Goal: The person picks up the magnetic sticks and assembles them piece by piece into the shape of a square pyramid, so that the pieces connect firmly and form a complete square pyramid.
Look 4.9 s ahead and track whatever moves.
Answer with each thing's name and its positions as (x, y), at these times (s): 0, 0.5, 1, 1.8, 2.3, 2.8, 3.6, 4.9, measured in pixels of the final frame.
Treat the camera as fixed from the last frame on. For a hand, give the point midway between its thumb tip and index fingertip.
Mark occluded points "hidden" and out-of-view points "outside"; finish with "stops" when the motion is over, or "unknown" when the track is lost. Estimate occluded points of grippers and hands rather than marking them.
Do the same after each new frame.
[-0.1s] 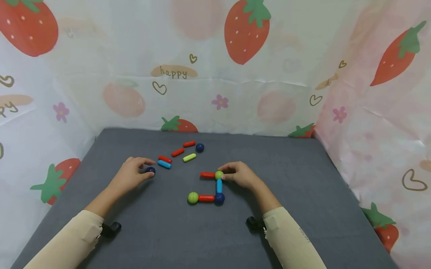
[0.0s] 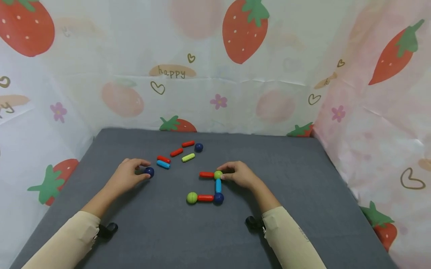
dark blue magnetic ball: (149, 172) (149, 172) (152, 171) (175, 168) (189, 170) (195, 174) (195, 174) (201, 174)
left hand: (153, 168) (153, 169) (155, 168) (177, 166) (190, 168) (195, 172) (195, 171) (193, 192)

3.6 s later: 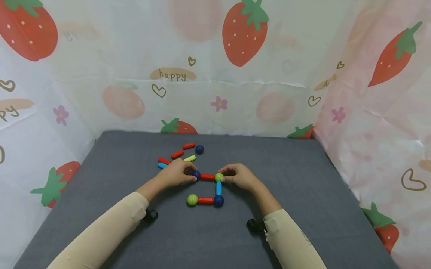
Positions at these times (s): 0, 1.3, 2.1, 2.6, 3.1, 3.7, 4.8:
dark blue magnetic ball: (196, 176) (201, 175) (206, 175) (208, 175) (211, 177) (213, 176) (214, 174)
left hand: (196, 173) (194, 194) (194, 185) (196, 180) (196, 181) (194, 180) (192, 176)
right hand: (217, 173) (222, 177) (224, 182) (223, 187) (222, 191) (219, 192) (217, 192)

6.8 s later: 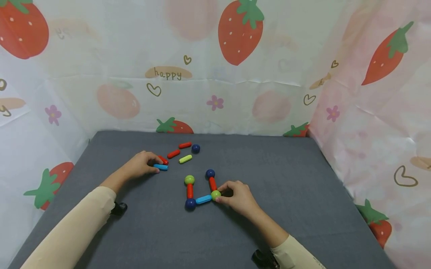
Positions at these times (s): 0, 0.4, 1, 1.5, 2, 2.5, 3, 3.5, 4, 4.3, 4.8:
light blue magnetic stick: (160, 167) (160, 167) (174, 161) (192, 165) (199, 171) (202, 174) (201, 176) (200, 177) (200, 178) (201, 176) (202, 175)
left hand: (163, 165) (163, 165) (175, 161) (191, 165) (197, 170) (201, 172) stops

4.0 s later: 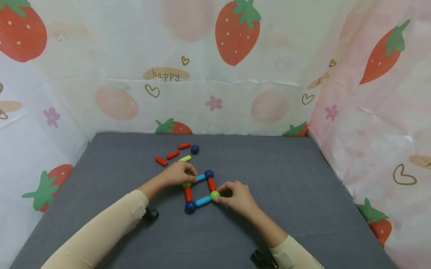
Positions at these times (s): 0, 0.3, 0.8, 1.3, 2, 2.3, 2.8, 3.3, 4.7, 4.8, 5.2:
red magnetic stick: (161, 161) (161, 161) (161, 161) (161, 161) (161, 161) (161, 161) (162, 161) (161, 163) (183, 183) (184, 185) (188, 192)
left hand: (197, 175) (198, 174) (199, 173) (197, 168) (169, 161) (164, 159) (165, 160) (165, 161) (184, 182) (185, 183) (189, 189)

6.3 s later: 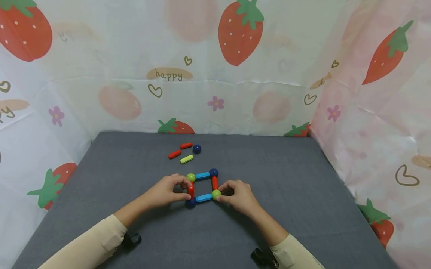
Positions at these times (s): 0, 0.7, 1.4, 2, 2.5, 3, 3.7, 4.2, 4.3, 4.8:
magnetic stick and ball frame: (203, 187) (203, 185) (203, 181) (205, 182) (208, 182) (212, 180) stops
dark blue magnetic ball: (213, 173) (206, 168) (201, 166) (198, 167) (196, 170) (199, 170) stops
red magnetic stick: (191, 191) (199, 195) (206, 190) (213, 190) (219, 187) (225, 184) (229, 182) stops
left hand: (191, 189) (198, 191) (190, 180) (192, 183) (195, 188) (201, 188) (204, 188) (198, 182) (194, 175) (187, 155)
right hand: (215, 190) (217, 181) (217, 174) (216, 172) (219, 167) (226, 179) (226, 184) stops

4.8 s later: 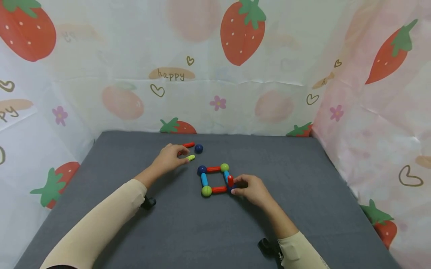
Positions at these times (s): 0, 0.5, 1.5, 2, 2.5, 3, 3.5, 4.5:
dark blue magnetic ball: (202, 170) (202, 170) (202, 170) (202, 170) (202, 170) (202, 170) (202, 170) (198, 179)
red magnetic stick: (230, 181) (230, 181) (230, 181) (230, 181) (230, 181) (230, 181) (230, 181) (231, 170)
yellow-green magnetic stick: (189, 158) (189, 158) (192, 155) (198, 164) (206, 180) (207, 184) (207, 183) (218, 186)
left hand: (189, 155) (190, 157) (192, 155) (198, 164) (205, 178) (206, 182) (200, 167) (197, 176)
right hand: (228, 183) (228, 183) (228, 183) (228, 183) (228, 183) (228, 183) (228, 183) (229, 171)

